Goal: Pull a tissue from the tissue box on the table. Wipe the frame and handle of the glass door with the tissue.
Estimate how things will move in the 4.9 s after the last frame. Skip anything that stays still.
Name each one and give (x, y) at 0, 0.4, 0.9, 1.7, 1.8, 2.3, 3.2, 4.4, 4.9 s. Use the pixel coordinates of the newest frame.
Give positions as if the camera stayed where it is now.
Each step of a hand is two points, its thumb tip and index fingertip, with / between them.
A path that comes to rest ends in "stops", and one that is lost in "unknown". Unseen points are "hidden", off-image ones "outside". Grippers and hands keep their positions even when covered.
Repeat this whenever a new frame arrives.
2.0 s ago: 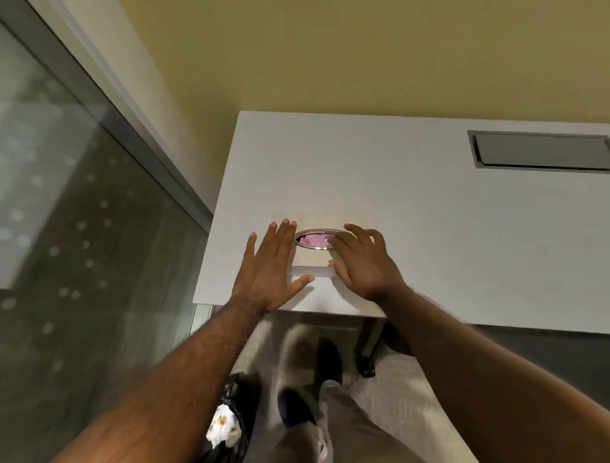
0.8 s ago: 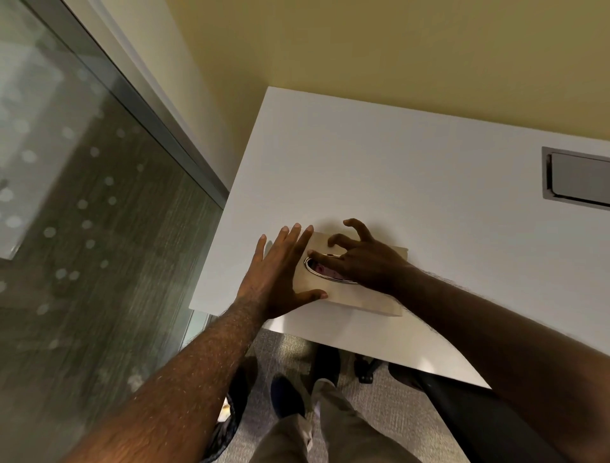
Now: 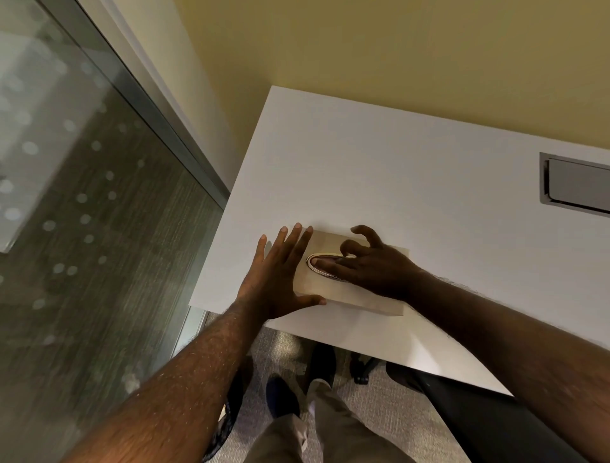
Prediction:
white tissue: hidden (324, 266) (305, 279) outside outside outside hidden hidden hidden
left hand: (325, 298)/(305, 228) (327, 297)/(309, 224) (324, 293)/(290, 221) outside outside outside unknown
right hand: (352, 261)/(317, 253) (353, 262)/(329, 251) (324, 265)/(301, 243) outside outside outside unknown

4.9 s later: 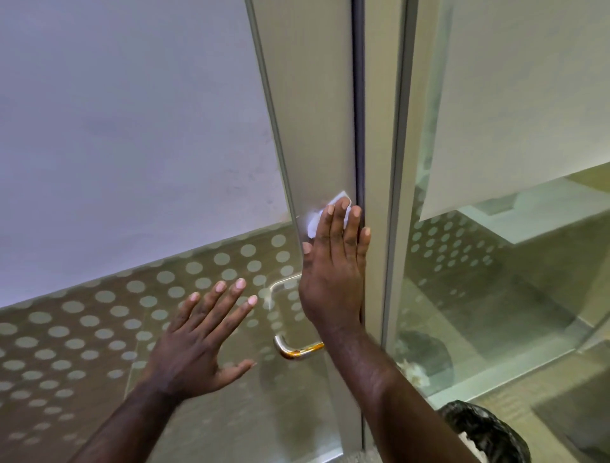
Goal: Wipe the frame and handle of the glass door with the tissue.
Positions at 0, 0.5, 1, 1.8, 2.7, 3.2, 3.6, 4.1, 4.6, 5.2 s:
white tissue: (329, 215) (329, 213) (331, 215) (314, 265) (303, 265) (297, 255) (307, 228) (302, 249) (365, 299) (346, 321)
left hand: (252, 358)/(250, 289) (257, 357)/(247, 287) (259, 356)/(246, 286) (259, 355)/(245, 285) (258, 357)/(245, 286) (259, 358)/(247, 287) (259, 358)/(246, 286) (259, 358)/(245, 286) (262, 357)/(244, 285) (264, 360)/(244, 293)
right hand: (314, 242)/(335, 207) (313, 238)/(336, 205) (313, 238)/(342, 206) (321, 294)/(321, 259) (308, 287)/(325, 250) (302, 273)/(321, 238) (316, 245)/(335, 213) (308, 266)/(321, 236) (369, 317)/(364, 292) (364, 337)/(341, 310)

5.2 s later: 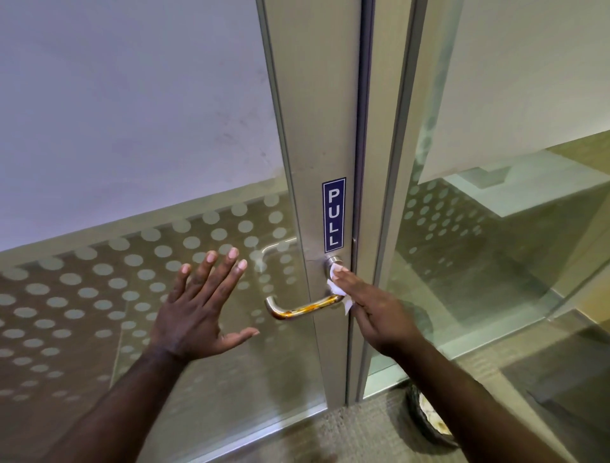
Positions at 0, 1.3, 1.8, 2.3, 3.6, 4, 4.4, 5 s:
white tissue: (338, 284) (322, 294) (296, 304) (286, 306) hidden (287, 303) (286, 341) (340, 325)
left hand: (256, 320)/(235, 254) (258, 318)/(238, 255) (260, 317)/(238, 254) (259, 321)/(239, 257) (232, 311)/(240, 260) (237, 309)/(240, 262) (228, 316)/(240, 262) (233, 315)/(239, 261)
right hand: (355, 300)/(334, 273) (329, 309)/(313, 295) (301, 316)/(284, 302) (274, 324)/(270, 297) (276, 312)/(275, 304) (256, 315)/(260, 304) (272, 376)/(273, 373) (338, 319)/(337, 316)

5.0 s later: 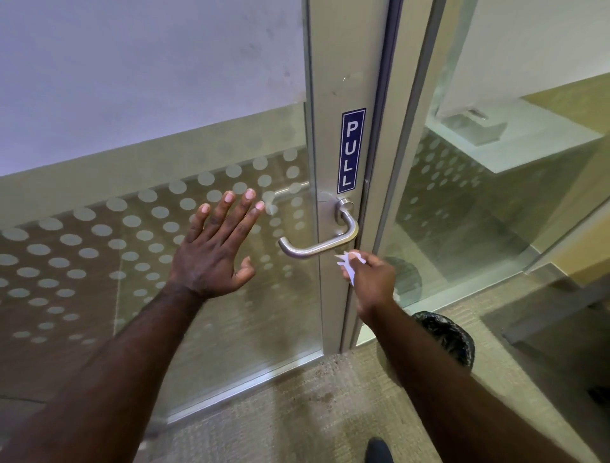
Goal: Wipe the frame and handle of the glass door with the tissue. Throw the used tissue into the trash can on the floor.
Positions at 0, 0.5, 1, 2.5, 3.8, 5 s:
white tissue: (349, 264) (354, 247) (345, 243) (342, 237) hidden hidden
left hand: (248, 255)/(254, 199) (250, 255)/(256, 199) (254, 256)/(254, 198) (263, 256)/(254, 199) (426, 340)/(437, 276) (471, 271)/(468, 231)
right hand: (348, 259)/(346, 256) (361, 251)/(346, 249) (345, 251)/(346, 245) (364, 257)/(351, 227) (482, 315)/(471, 289) (476, 316)/(473, 310)

